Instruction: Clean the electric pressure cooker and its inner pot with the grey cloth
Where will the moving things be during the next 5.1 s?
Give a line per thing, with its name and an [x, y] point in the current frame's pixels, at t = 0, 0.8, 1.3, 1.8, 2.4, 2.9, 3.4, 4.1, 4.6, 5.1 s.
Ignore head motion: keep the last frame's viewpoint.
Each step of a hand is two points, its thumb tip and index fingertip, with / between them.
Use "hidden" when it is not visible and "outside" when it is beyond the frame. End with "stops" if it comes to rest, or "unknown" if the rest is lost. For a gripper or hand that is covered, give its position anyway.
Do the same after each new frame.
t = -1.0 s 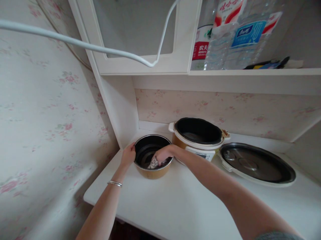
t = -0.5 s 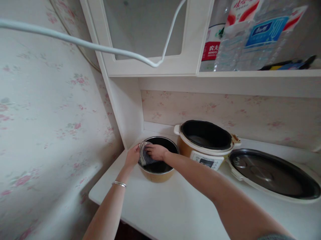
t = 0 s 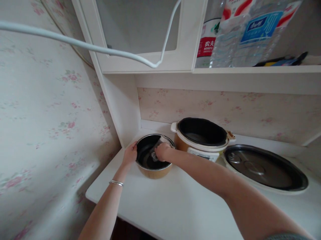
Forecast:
grey patterned cloth: [157, 150] [150, 154] [145, 157] [167, 165] [164, 143] [148, 161] [152, 164] [157, 167] [154, 151] [164, 159]
left hand: [136, 146]/[138, 142] [136, 146]/[138, 141] [135, 147]/[138, 142] [141, 145]/[145, 141] [140, 145]/[143, 142] stops

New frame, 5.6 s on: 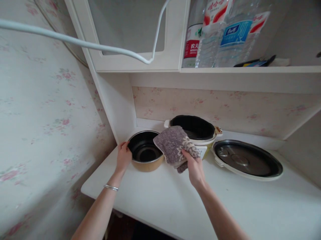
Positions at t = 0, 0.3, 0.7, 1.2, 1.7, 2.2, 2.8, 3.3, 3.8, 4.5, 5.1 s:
grey patterned cloth: [175, 147] [177, 152] [178, 159] [186, 170] [162, 159] [160, 160] [160, 161] [161, 160] [165, 161] [167, 166] [167, 165]
gold inner pot with black lining: [146, 151] [144, 151] [142, 151] [142, 151] [141, 149] [139, 150] [140, 148] [142, 148] [146, 149] [149, 149] [146, 154]
left hand: [127, 148]/[130, 142] [126, 153]/[133, 149] [112, 153]/[117, 149] [122, 158]/[126, 153] [127, 162]/[131, 158] [141, 166]/[142, 161] [133, 151]/[135, 146] [129, 153]/[133, 147] [140, 160]/[140, 152] [131, 141]/[131, 136] [134, 157]/[127, 151]
right hand: [182, 149]/[181, 146] [184, 157]/[184, 151] [187, 164]/[188, 158] [187, 170]/[189, 163] [161, 160]/[166, 149] [159, 168]/[162, 153] [160, 166]/[164, 153] [160, 166]/[163, 153] [163, 168]/[165, 155] [167, 171]/[169, 157] [166, 173]/[168, 158]

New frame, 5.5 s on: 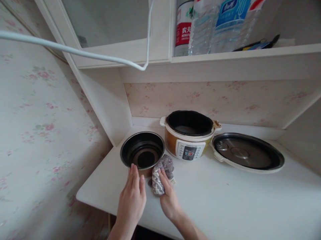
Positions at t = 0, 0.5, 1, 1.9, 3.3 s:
grey patterned cloth: [162, 175] [162, 171] [153, 179] [207, 201] [177, 122]
gold inner pot with black lining: [143, 153] [142, 149] [142, 149] [140, 143] [140, 143]
left hand: [144, 180]/[139, 165] [123, 158]/[125, 150] [134, 168]/[135, 161] [131, 156]/[130, 151] [154, 189]/[156, 189]
right hand: [161, 190]/[158, 170] [166, 184]/[165, 162] [150, 196]/[150, 172] [215, 197]/[205, 197] [171, 115]/[171, 117]

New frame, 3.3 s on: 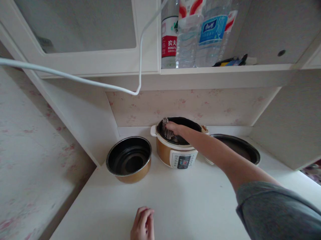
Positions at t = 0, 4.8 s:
grey patterned cloth: [168, 131] [186, 137]
right hand: [161, 125]/[161, 126] [180, 141]/[180, 138]

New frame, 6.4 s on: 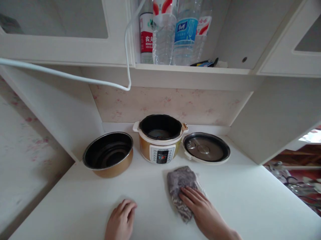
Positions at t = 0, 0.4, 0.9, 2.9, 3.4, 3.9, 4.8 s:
gold inner pot with black lining: [109, 154] [109, 154] [109, 154] [150, 111] [161, 120] [161, 127] [162, 127]
left hand: [134, 207]/[137, 207] [134, 209]/[137, 207] [134, 209]/[138, 208] [127, 111]/[129, 113] [144, 117]/[144, 121] [144, 125]/[142, 130] [144, 171]/[144, 169]
right hand: [197, 208]/[179, 192] [198, 220]/[178, 197] [218, 182]/[212, 179] unknown

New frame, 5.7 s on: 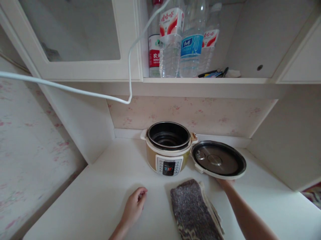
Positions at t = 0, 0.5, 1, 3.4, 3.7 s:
round pressure cooker lid: hidden [218, 159] [218, 157] [218, 168] [219, 169]

